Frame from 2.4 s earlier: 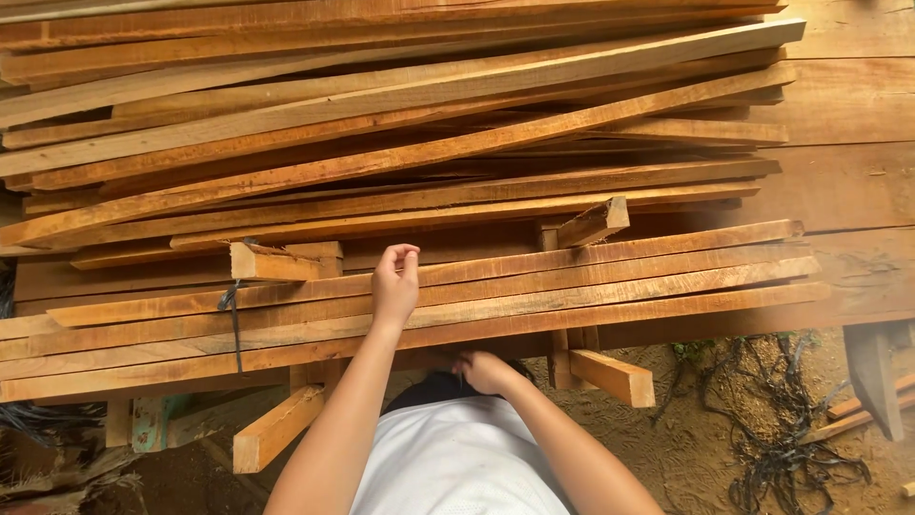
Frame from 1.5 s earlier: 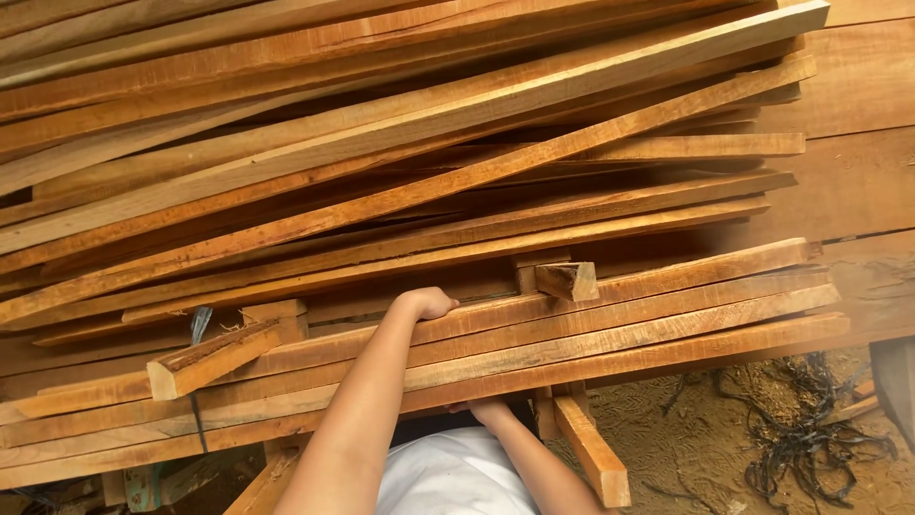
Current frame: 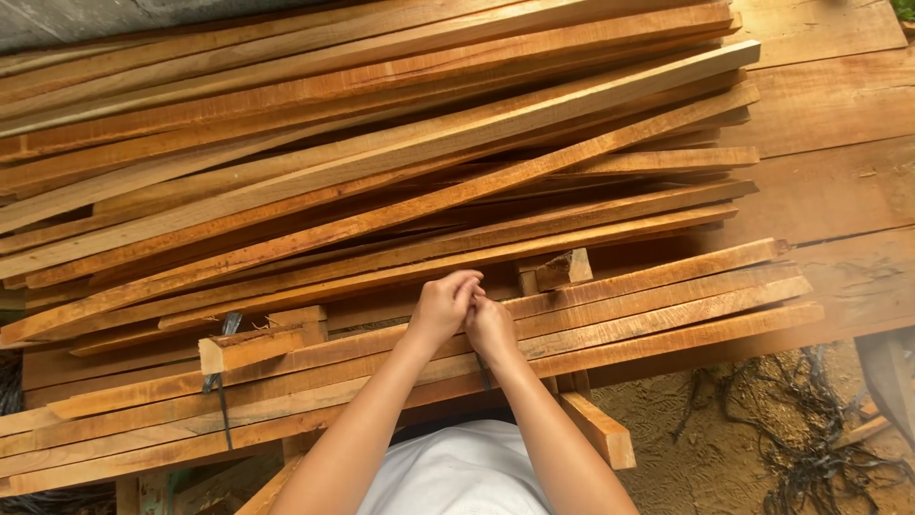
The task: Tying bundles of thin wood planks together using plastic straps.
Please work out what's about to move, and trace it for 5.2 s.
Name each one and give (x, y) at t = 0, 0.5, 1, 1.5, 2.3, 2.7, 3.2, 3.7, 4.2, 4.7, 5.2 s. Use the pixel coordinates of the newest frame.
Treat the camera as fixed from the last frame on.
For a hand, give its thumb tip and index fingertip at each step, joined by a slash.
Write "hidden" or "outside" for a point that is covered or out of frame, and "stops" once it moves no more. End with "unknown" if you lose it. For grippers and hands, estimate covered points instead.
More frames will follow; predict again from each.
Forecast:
black plastic strap: (483, 369) (489, 356) (466, 274) (487, 252) (485, 275) (506, 307) (493, 301) (489, 307) (495, 299) (502, 275) (490, 281)
left hand: (475, 282)/(486, 276) (473, 313)/(481, 314) (464, 286)/(462, 299) (491, 264)/(495, 266) (492, 286)/(498, 302) (489, 308)/(487, 315) (489, 288)/(491, 306) (474, 280)/(488, 292) (493, 277)/(499, 293) (502, 271)/(498, 278) (481, 255)/(481, 257)
right hand: (469, 308)/(468, 317) (479, 302)/(475, 306) (522, 410)/(524, 412) (530, 417)/(529, 415) (526, 395)/(524, 418) (521, 301)/(508, 321) (490, 254)/(484, 266) (518, 335)/(498, 320) (491, 331)/(492, 317) (506, 282)/(504, 282) (491, 284)/(496, 298)

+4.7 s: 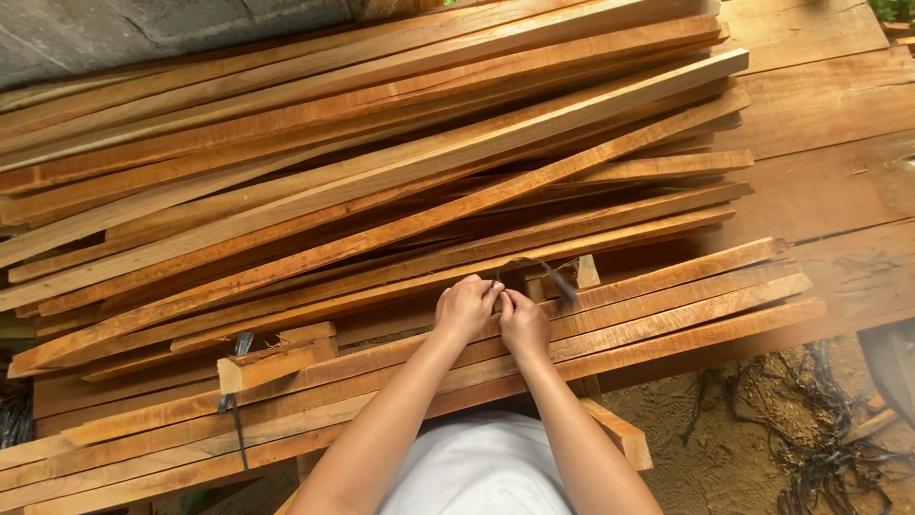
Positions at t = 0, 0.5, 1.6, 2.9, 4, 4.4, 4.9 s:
black plastic strap: (499, 290) (487, 296) (494, 298) (485, 300) (486, 302) (484, 311) (475, 307)
left hand: (498, 288)/(495, 293) (477, 272)/(477, 273) (490, 299)/(496, 303) (482, 301)/(485, 303) (486, 308)/(484, 310) (483, 301)/(479, 303) (471, 288)/(476, 293)
right hand: (503, 297)/(501, 297) (488, 299)/(494, 312) (496, 298)/(501, 310) (486, 300)/(487, 293) (493, 311)/(487, 305) (490, 322)/(482, 318) (489, 309)/(477, 304)

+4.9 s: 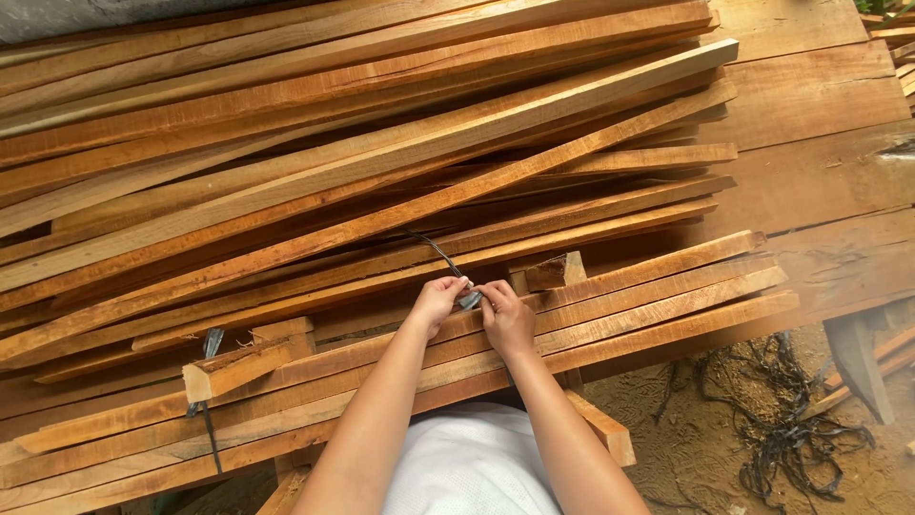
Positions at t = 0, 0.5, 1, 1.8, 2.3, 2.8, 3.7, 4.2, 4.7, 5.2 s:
black plastic strap: (470, 296) (477, 314) (477, 316) (477, 310) (484, 308) (483, 315) (484, 309) stops
left hand: (466, 278)/(471, 283) (465, 281)/(471, 287) (479, 306)/(470, 330) (461, 278)/(472, 287) (492, 285)/(481, 296) (485, 314)/(484, 312) (482, 286)/(489, 301) (467, 280)/(477, 291) (468, 278)/(479, 288) (487, 311)/(486, 311)
right hand: (485, 299)/(473, 294) (487, 340)/(483, 336) (485, 340)/(481, 335) (491, 339)/(480, 335) (493, 338)/(483, 333) (492, 340)/(482, 335) (491, 338)/(482, 332) (490, 339)/(483, 334) (489, 335)/(483, 328) (493, 334)/(486, 326)

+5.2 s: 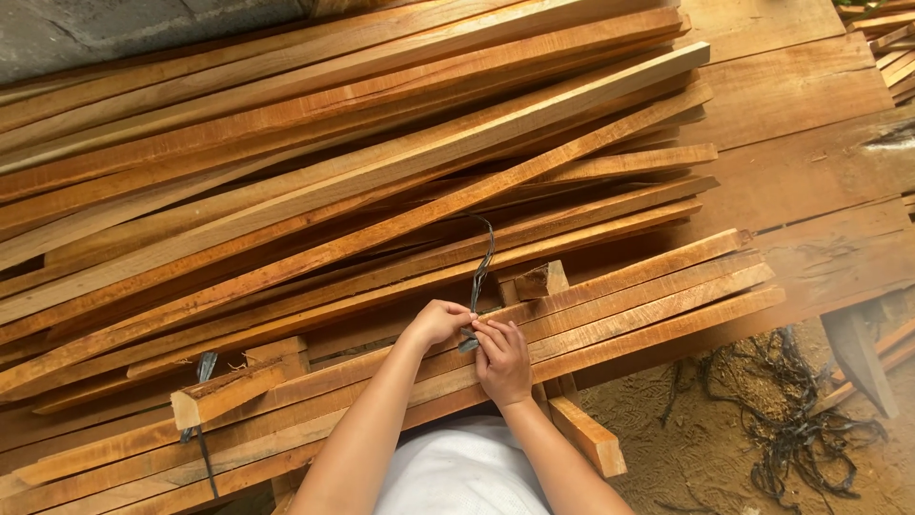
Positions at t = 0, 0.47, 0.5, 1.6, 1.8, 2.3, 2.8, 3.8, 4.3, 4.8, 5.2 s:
left hand: (475, 319)/(475, 319) (467, 293)/(476, 308) (466, 292)/(476, 307) (465, 290)/(472, 302) (483, 321)/(483, 318) (478, 317)/(479, 322) (478, 297)/(486, 310) (486, 315)/(486, 319) (477, 274)/(488, 282) (485, 313)/(486, 321) (478, 287)/(488, 302)

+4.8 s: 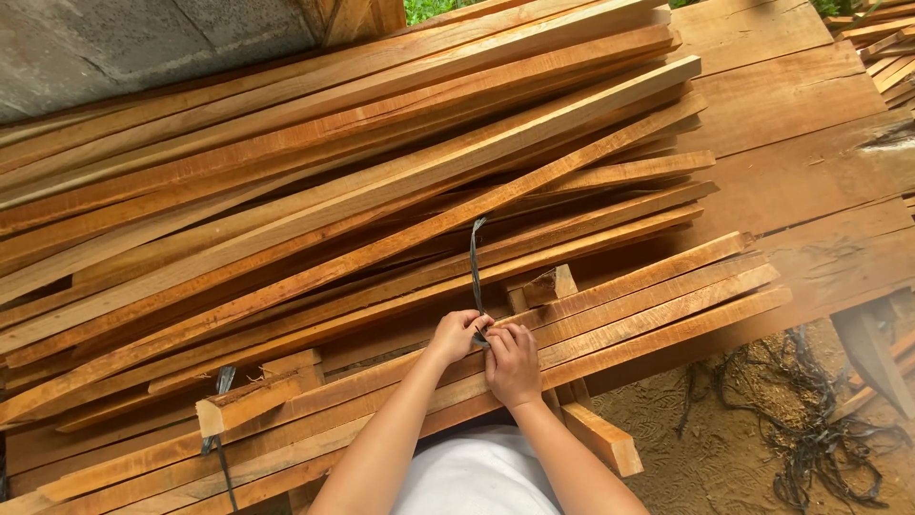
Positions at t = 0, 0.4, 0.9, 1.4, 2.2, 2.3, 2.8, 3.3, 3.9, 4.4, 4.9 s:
black plastic strap: (480, 322) (481, 317) (480, 326) (485, 321) (485, 307) (479, 307) (482, 302) (483, 303) (496, 301) (480, 312) (478, 307)
left hand: (488, 317)/(489, 325) (480, 292)/(491, 307) (486, 315)/(483, 342) (481, 303)/(491, 322) (478, 295)/(480, 307) (471, 295)/(472, 311) (474, 289)/(473, 299) (472, 288)/(472, 295) (483, 304)/(497, 297) (468, 315)/(470, 311) (473, 314)/(476, 310)
right hand: (488, 346)/(484, 341) (489, 345)/(485, 340) (490, 346)/(487, 341) (487, 342)/(485, 341) (491, 313)/(482, 316) (490, 311)/(482, 308) (489, 313)/(480, 298) (484, 311)/(486, 313) (487, 305)/(487, 322) (485, 310)/(477, 309) (477, 319)/(475, 304)

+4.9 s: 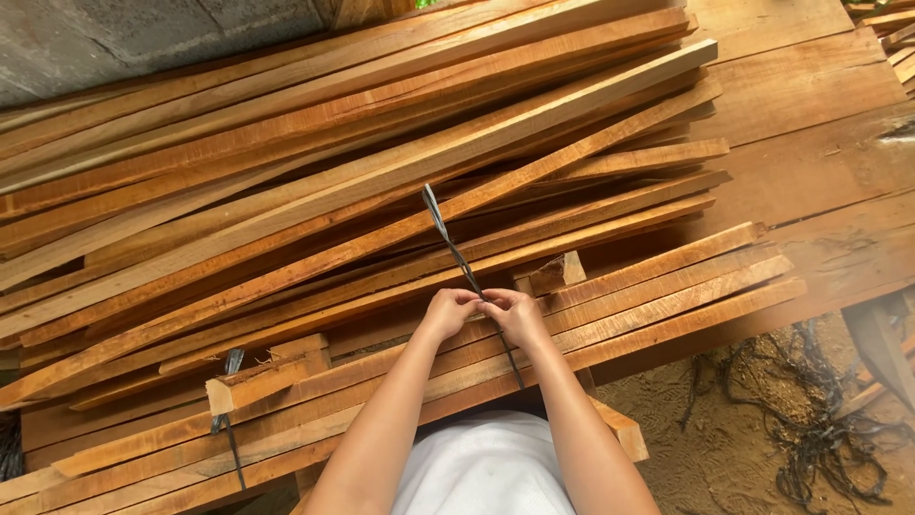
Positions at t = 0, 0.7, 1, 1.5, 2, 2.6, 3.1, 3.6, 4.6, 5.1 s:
black plastic strap: (482, 299) (493, 299) (489, 299) (494, 299) (494, 303) (497, 311) (496, 306) (490, 313) (488, 321) (486, 321)
right hand: (481, 310)/(479, 295) (489, 297)/(487, 305) (481, 304)/(497, 300) (497, 312)/(487, 304) (495, 315)/(489, 310) (492, 323)/(498, 328) (495, 318)/(495, 313) (493, 325)/(491, 306) (500, 339)/(497, 328) (489, 337)/(486, 320)

